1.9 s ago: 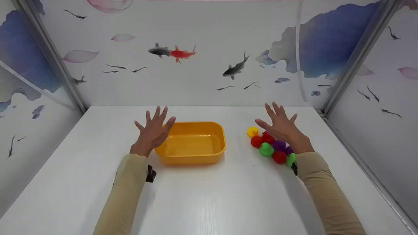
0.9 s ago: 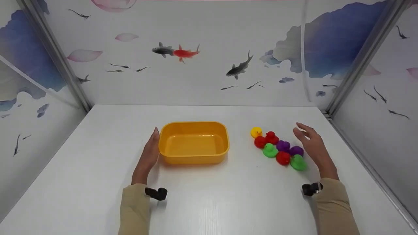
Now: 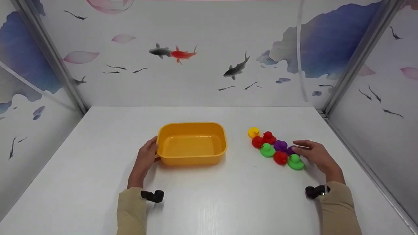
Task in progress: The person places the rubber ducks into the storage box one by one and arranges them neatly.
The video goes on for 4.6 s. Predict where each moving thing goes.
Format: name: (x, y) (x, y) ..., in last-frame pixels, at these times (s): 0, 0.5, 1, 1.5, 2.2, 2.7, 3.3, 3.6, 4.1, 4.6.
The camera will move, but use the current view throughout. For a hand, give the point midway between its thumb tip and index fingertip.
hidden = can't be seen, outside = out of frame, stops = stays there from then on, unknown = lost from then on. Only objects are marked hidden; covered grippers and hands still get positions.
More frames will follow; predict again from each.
purple rubber duck: (292, 151) (293, 150) (294, 149) (290, 137) (266, 135) (250, 128) (223, 126) (212, 125) (196, 128) (187, 132)
right hand: (294, 146) (294, 147) (295, 144) (291, 134) (269, 132) (252, 127) (226, 124) (215, 123) (199, 126) (189, 131)

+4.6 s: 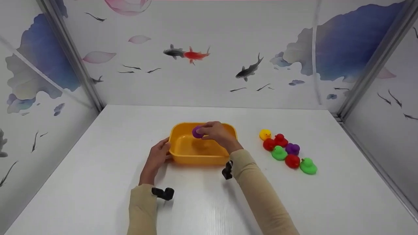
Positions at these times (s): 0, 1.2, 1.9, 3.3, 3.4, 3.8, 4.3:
purple rubber duck: (198, 132) (187, 139) stops
right hand: (201, 131) (190, 137) (196, 132) (268, 120) (271, 120) (271, 129) (270, 133)

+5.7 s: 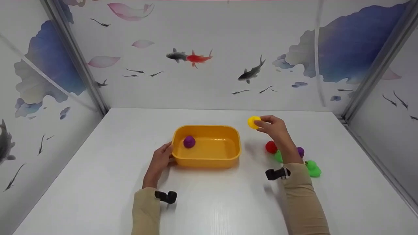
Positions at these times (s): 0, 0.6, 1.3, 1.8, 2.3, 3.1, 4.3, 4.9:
yellow rubber duck: (254, 123) (236, 123) (213, 124) (203, 133) (202, 139) stops
right hand: (259, 121) (239, 120) (216, 122) (207, 131) (206, 138) (209, 134) (259, 121) (284, 124)

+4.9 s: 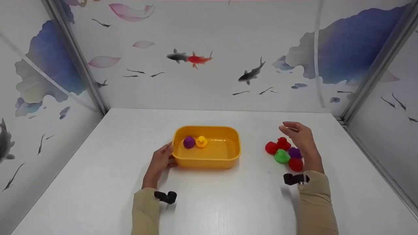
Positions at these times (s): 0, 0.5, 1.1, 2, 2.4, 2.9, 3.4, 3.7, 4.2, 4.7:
red rubber duck: (283, 144) (283, 144) (282, 143) (280, 135) (272, 132) (267, 132) (256, 132) (248, 132) (236, 131) (224, 130)
right hand: (284, 125) (287, 132) (286, 138) (281, 132) (275, 129) (270, 129) (259, 129) (250, 129) (238, 128) (226, 129)

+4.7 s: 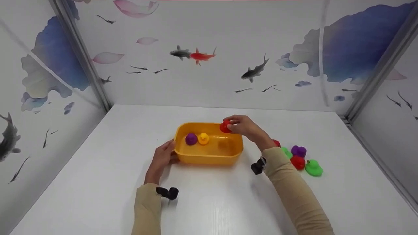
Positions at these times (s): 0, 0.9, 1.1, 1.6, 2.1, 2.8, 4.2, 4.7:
red rubber duck: (226, 127) (217, 135) (216, 138) stops
right hand: (228, 126) (220, 134) (219, 135) (219, 137) (222, 135) (248, 127) (278, 141) (276, 144)

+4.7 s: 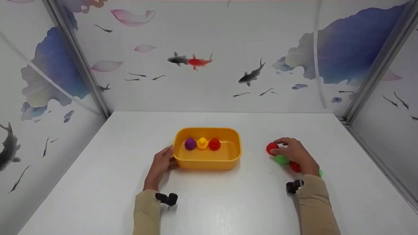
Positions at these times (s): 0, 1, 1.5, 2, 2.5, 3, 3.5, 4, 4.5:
red rubber duck: (272, 149) (269, 140) (258, 137) (244, 134) (231, 136) (226, 142) stops
right hand: (275, 147) (272, 139) (260, 135) (247, 133) (233, 135) (228, 140) (228, 143) (231, 138) (249, 138)

